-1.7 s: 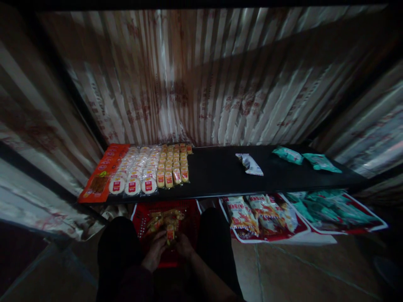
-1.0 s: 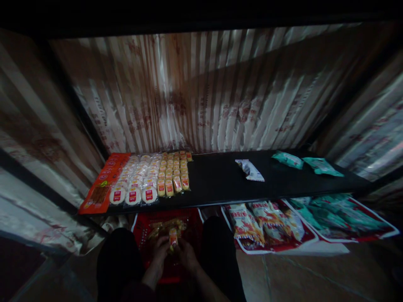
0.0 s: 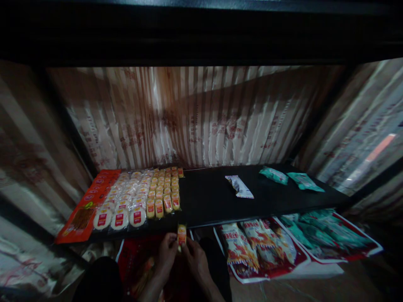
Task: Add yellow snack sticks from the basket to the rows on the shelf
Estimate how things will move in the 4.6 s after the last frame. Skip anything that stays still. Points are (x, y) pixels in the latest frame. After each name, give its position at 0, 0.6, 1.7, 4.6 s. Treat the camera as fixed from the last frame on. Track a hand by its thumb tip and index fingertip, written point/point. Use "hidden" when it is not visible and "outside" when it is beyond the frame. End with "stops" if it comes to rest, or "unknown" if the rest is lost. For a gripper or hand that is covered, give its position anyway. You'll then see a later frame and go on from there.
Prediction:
yellow snack stick packet: (181, 236) (190, 210) (188, 190) (182, 178)
left hand: (180, 240)/(178, 239) (188, 218)/(188, 212) (190, 203)/(187, 197) (193, 192)/(192, 186)
right hand: (184, 242)/(181, 239) (192, 215)/(190, 212) (191, 195)/(190, 192) (188, 185)/(188, 182)

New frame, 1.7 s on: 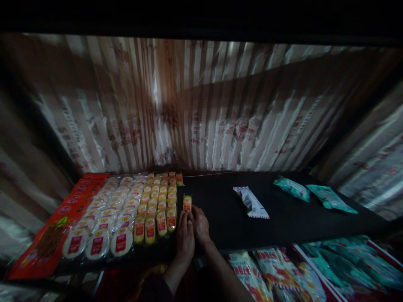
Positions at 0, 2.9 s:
yellow snack stick packet: (187, 204) (181, 187)
left hand: (189, 223)/(186, 213) (194, 207)/(192, 198)
right hand: (190, 211)/(190, 207) (187, 196)/(187, 191)

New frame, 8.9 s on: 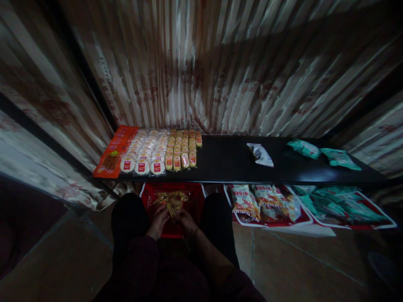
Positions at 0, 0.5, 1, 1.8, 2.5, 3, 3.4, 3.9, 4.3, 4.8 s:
yellow snack stick packet: (171, 209) (169, 207) (168, 208) (168, 209) (171, 209) (173, 208) (179, 201) (196, 184) (206, 170) (207, 162)
left hand: (167, 209)/(165, 206) (168, 211)/(166, 205) (168, 210)/(167, 206) (168, 209)/(166, 207) (169, 211)/(168, 208) (171, 210)/(170, 208) (179, 203)/(177, 200) (193, 188)/(191, 185) (201, 176)/(202, 173) (203, 172)/(205, 166)

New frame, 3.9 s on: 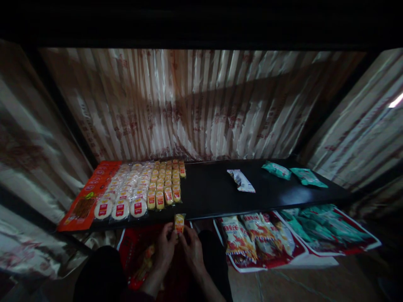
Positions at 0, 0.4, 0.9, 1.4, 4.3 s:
yellow snack stick packet: (179, 224) (189, 206) (190, 196) (190, 189) (183, 176)
left hand: (175, 230)/(175, 225) (184, 214)/(185, 209) (187, 207)/(188, 199) (190, 200)/(189, 195) (194, 184)/(193, 176)
right hand: (181, 233)/(180, 227) (191, 213)/(190, 209) (194, 202)/(192, 198) (193, 195)/(192, 194) (188, 181)/(186, 175)

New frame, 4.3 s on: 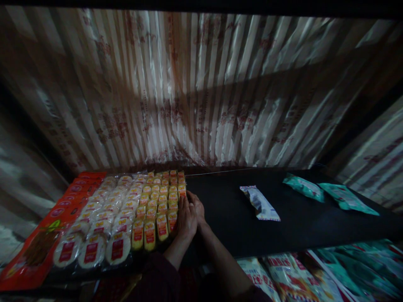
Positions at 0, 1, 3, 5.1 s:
left hand: (196, 205)/(195, 194) (202, 220)/(205, 207) outside outside
right hand: (188, 202)/(185, 192) (195, 216)/(190, 206) unknown

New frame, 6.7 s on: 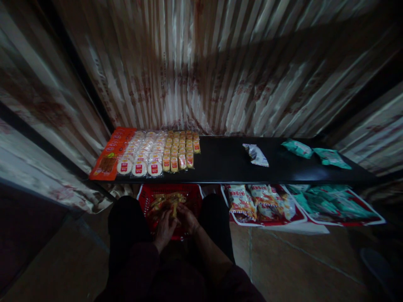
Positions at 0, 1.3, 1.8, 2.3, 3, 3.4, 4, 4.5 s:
yellow snack stick packet: (174, 210) (170, 210) (172, 211) (169, 211) stops

